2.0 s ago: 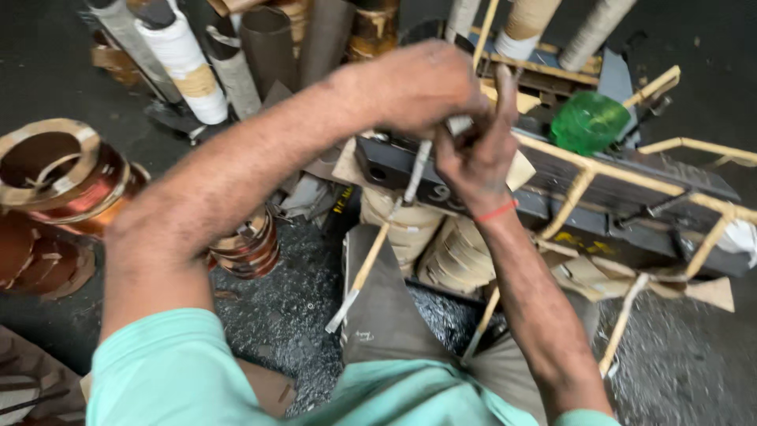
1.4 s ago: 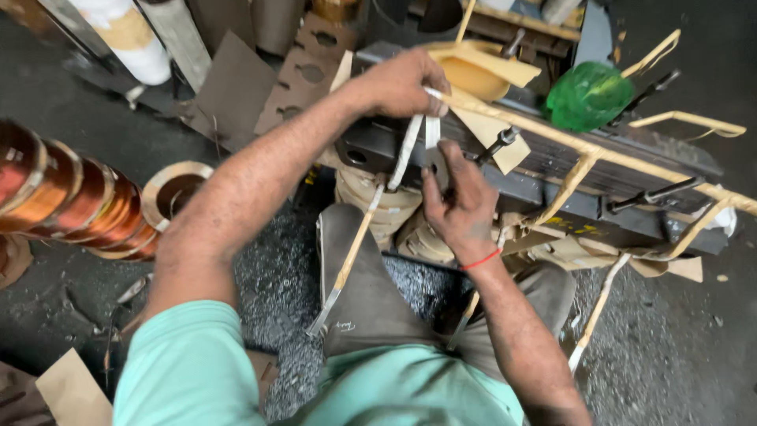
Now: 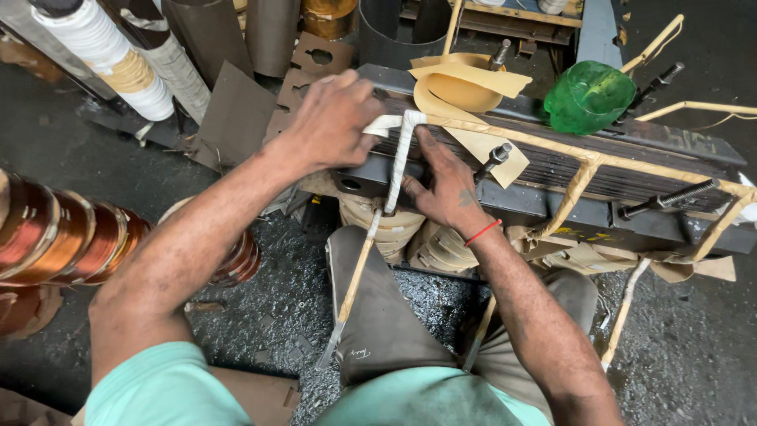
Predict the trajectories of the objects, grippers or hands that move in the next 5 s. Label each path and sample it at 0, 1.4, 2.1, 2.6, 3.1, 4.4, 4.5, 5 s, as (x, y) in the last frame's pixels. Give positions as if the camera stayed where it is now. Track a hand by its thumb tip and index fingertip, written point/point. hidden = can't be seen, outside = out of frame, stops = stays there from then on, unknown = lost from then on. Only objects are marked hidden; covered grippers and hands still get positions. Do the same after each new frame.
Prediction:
white cloth tape roll: (364, 128) (304, 127) (392, 128) (439, 129) (429, 143) (413, 177) (410, 177) hidden
long tan paper strip: (473, 133) (473, 133) (473, 133) (473, 133) (473, 133) (473, 133) (473, 133) (457, 98)
left hand: (364, 136)/(362, 118) (311, 131)/(299, 109) (461, 65)/(454, 52) (460, 141)/(453, 121) (511, 77)/(467, 83) (425, 195)/(410, 153) (424, 199)/(410, 158) (422, 192)/(411, 161)
right hand: (405, 179)/(422, 124) (396, 128)/(407, 85) (418, 158)/(426, 125) (441, 139)/(444, 121) (432, 139)/(430, 130) (490, 108)/(488, 80) (478, 119)/(471, 99) (505, 98)/(500, 84)

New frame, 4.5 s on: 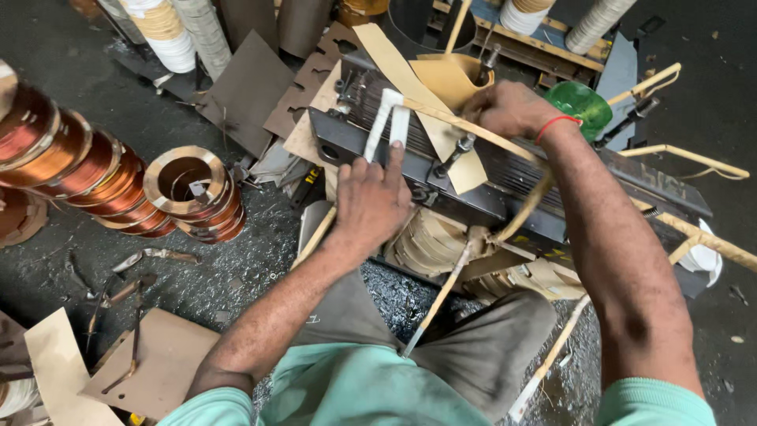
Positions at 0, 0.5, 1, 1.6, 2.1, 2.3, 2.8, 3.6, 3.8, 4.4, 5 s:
white cloth tape roll: (393, 163) hidden hidden (412, 129) (409, 132) (422, 179) (461, 79) (433, 120) (420, 153) (456, 57) (425, 137)
long tan paper strip: (421, 106) (451, 98) (471, 124) stops
left hand: (402, 187)/(396, 145) (394, 172)/(389, 141) (433, 57)/(436, 44) (442, 117)/(438, 118) (474, 74)/(448, 65) (441, 52)/(432, 57) (427, 149)/(427, 129) (436, 130)/(423, 110) (429, 152)/(414, 140) (465, 66)/(439, 54) (456, 139)/(442, 130)
right hand: (469, 124)/(468, 105) (502, 111)/(500, 98) (411, 222)/(422, 207) (391, 145)/(435, 122) (400, 134)/(423, 111) (411, 165)/(424, 146) (455, 54)/(456, 56) (424, 88)/(429, 93) (409, 52)/(432, 49) (490, 144)/(498, 153) (417, 175)/(449, 148)

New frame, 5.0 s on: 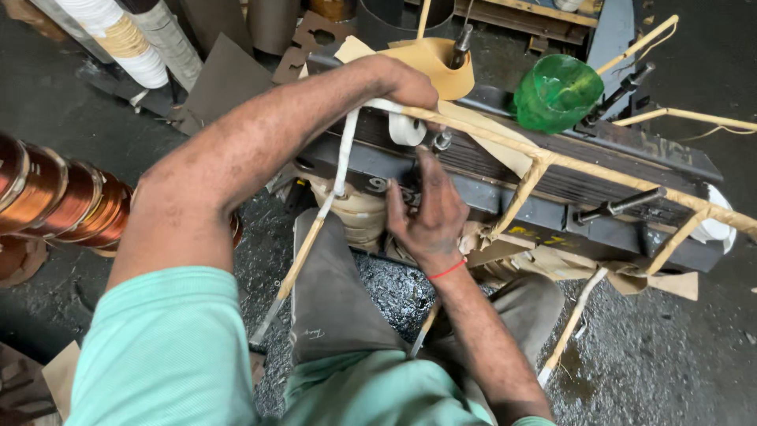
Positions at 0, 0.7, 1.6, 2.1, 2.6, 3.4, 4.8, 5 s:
white cloth tape roll: (406, 128) (410, 180) (449, 99) (409, 196) (417, 127) (423, 131) (408, 172) (406, 170)
left hand: (439, 127)/(424, 118) (448, 27)/(436, 37) (447, 122)/(431, 105) (424, 190)/(405, 182) (422, 142)/(406, 120) (447, 133)/(443, 121) (415, 116)/(421, 100) (419, 116)/(428, 98)
right hand: (397, 176)/(425, 145) (402, 168)/(410, 148) (437, 80)/(449, 86) (417, 60)/(443, 73) (484, 134)/(482, 117) (401, 176)/(431, 156) (409, 172)/(418, 150) (407, 172)/(416, 150)

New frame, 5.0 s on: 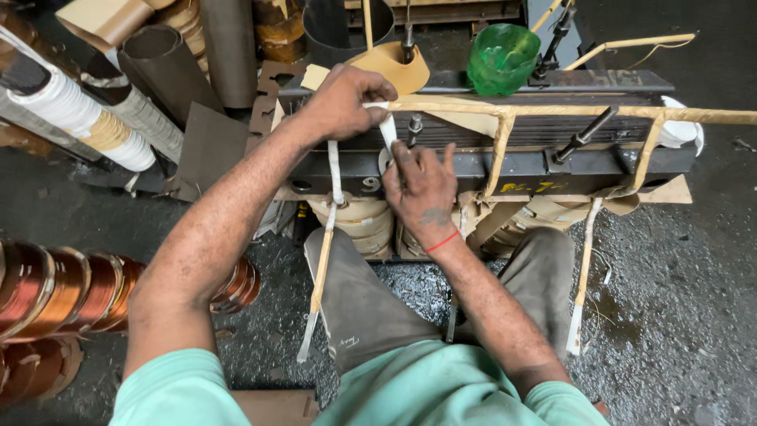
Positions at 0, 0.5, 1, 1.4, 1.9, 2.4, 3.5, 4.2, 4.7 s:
white cloth tape roll: (389, 164) (396, 167) (409, 174) (436, 55) (417, 99) (396, 122) (419, 40) (408, 125) (423, 152)
left hand: (386, 115)/(389, 98) (388, 108)/(398, 96) (386, 91)/(401, 76) (381, 136)/(370, 111) (416, 131)/(375, 94) (402, 127)/(387, 116) (433, 60)/(420, 33) (440, 111)/(416, 118) (444, 83)/(420, 103)
right hand: (390, 166)/(392, 144) (392, 166)/(393, 140) (408, 172)/(408, 147) (426, 27)/(423, 30) (391, 91)/(404, 97) (385, 70)/(397, 76) (454, 169)/(442, 157) (419, 155)/(426, 121) (430, 157)/(425, 130)

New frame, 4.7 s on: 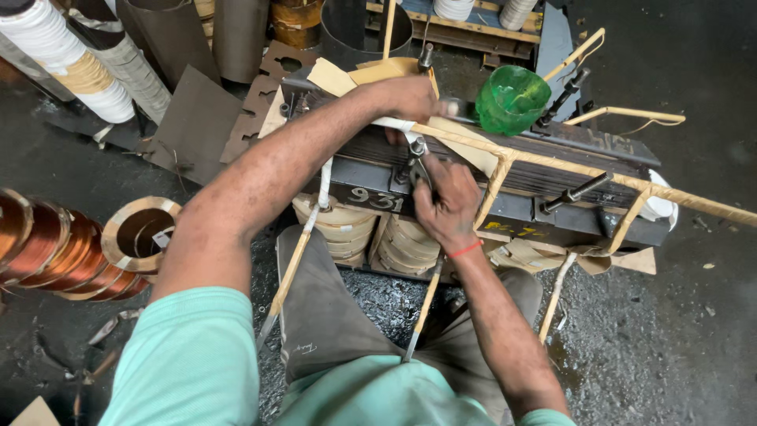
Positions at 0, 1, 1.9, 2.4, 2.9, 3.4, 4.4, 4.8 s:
white cloth tape roll: (419, 174) (461, 137) (478, 119) (455, 134) (437, 146) (421, 157) (428, 209) (454, 158)
left hand: (452, 110)/(424, 123) (408, 141)/(407, 147) (414, 132)/(418, 126) (424, 116)/(418, 90) (429, 125)/(440, 80) (418, 131)/(426, 136) (412, 109)/(415, 107) (408, 124)/(413, 125)
right hand: (424, 180)/(426, 153) (456, 132)/(443, 124) (467, 93)/(465, 100) (436, 77)/(435, 98) (420, 82)/(412, 102) (425, 191)/(443, 169) (425, 199)/(425, 173) (449, 143)/(449, 134)

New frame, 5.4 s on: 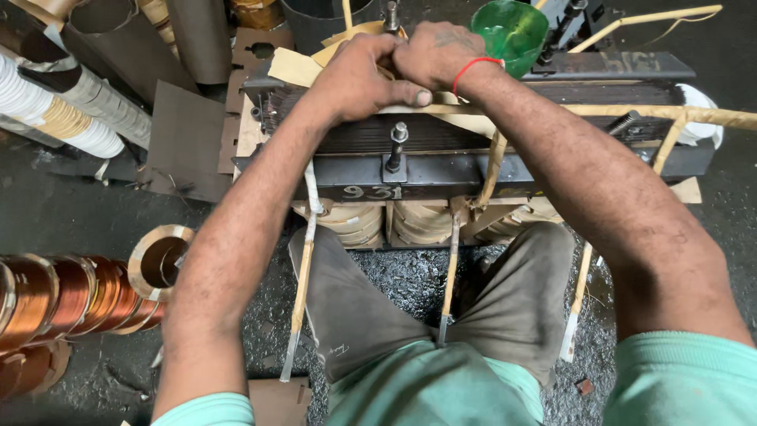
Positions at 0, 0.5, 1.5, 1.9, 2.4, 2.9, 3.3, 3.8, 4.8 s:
white cloth tape roll: (422, 121) (410, 117) (472, 192) (449, 141) (427, 89) (423, 128) (478, 123) (480, 142) (484, 178)
left hand: (424, 100)/(413, 61) (422, 89)/(408, 109) (394, 93)/(412, 82) (412, 96)/(418, 21) (426, 103)/(419, 102) (432, 63)/(404, 94) (405, 96)/(433, 48) (434, 120)/(432, 77) (439, 56)/(442, 72)
right hand: (399, 47)/(422, 50) (417, 145)/(449, 98) (458, 170)/(459, 146) (411, 48)/(430, 29) (438, 119)/(473, 60) (416, 131)/(454, 90) (478, 104)/(478, 86) (430, 66)/(458, 40) (485, 156)/(487, 135)

